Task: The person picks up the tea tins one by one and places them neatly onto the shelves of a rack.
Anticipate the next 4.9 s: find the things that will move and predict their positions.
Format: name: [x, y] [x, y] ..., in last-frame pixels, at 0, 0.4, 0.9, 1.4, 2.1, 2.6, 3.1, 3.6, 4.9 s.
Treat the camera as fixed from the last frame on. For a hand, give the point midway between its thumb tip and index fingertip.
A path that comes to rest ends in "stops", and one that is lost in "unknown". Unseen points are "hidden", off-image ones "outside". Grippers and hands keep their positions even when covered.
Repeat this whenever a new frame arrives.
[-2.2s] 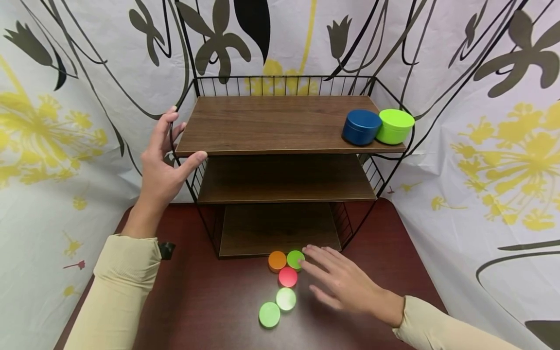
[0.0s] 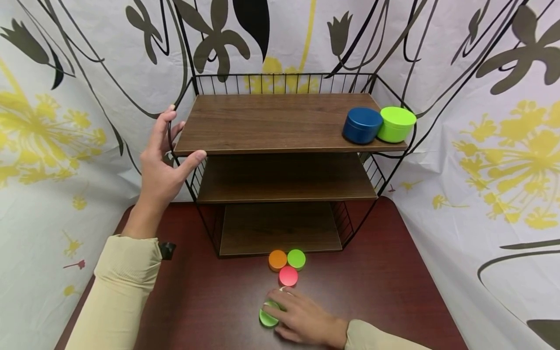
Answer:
lime green tea tin: [270, 315] [270, 315] [270, 315] [270, 315] [269, 315] [269, 316] [272, 313] [275, 305] [286, 266]
right hand: [273, 320] [272, 323] [270, 323] [267, 324] [267, 325] [268, 324] [271, 320] [273, 309] [288, 268]

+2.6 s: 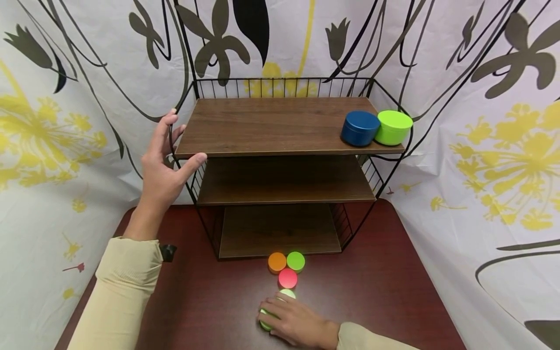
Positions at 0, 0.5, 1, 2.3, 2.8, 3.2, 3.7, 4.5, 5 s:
lime green tea tin: [269, 318] [271, 315] [274, 306] [286, 266] [289, 242] [291, 224] [296, 199] [308, 145] [318, 133]
right hand: [268, 326] [271, 322] [273, 310] [288, 269] [289, 245] [290, 228] [296, 202] [305, 141] [313, 128]

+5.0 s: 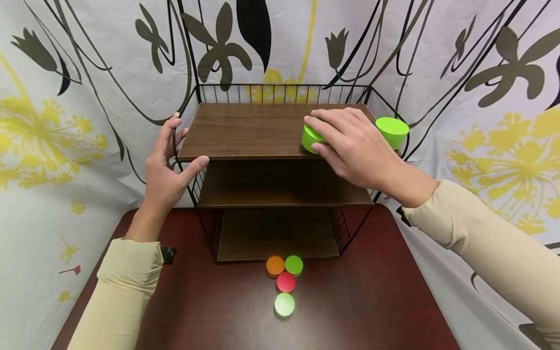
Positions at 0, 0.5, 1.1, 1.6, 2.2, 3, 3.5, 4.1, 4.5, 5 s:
right hand: [313, 133] [320, 131] [324, 131] [323, 131] [313, 170] [304, 228] [296, 255] [289, 273] [285, 285] [284, 297]

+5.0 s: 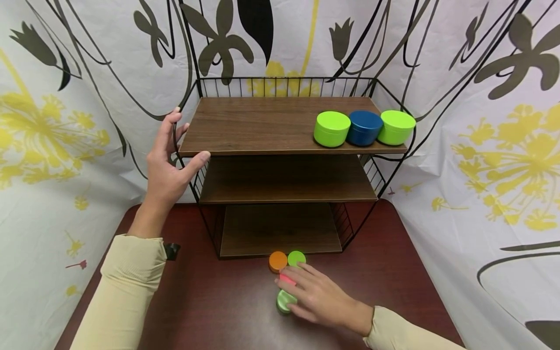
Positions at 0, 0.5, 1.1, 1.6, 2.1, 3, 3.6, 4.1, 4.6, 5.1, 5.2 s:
lime green tea tin: [286, 300] [286, 300] [286, 300] [286, 300] [286, 300] [284, 301] [283, 303] [281, 303] [282, 296] [286, 288] [287, 286]
right hand: [286, 294] [286, 302] [288, 311] [288, 312] [287, 311] [285, 307] [282, 308] [283, 305] [287, 294] [292, 286] [292, 283]

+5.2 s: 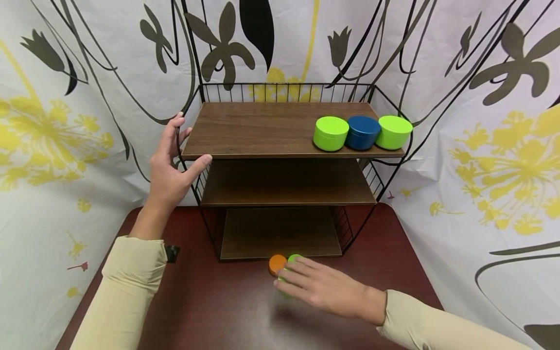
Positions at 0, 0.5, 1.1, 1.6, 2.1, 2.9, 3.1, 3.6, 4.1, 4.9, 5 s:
lime green tea tin: [287, 285] [283, 267] [281, 243] [283, 219] [289, 184] [294, 153] [294, 146] [296, 137] stops
right hand: [292, 284] [292, 266] [291, 243] [285, 222] [293, 189] [296, 154] [296, 148] [298, 137] stops

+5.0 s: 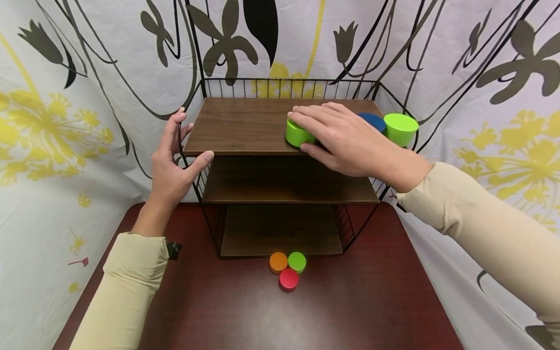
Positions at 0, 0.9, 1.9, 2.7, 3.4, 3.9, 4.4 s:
right hand: [301, 133] [300, 171] unknown

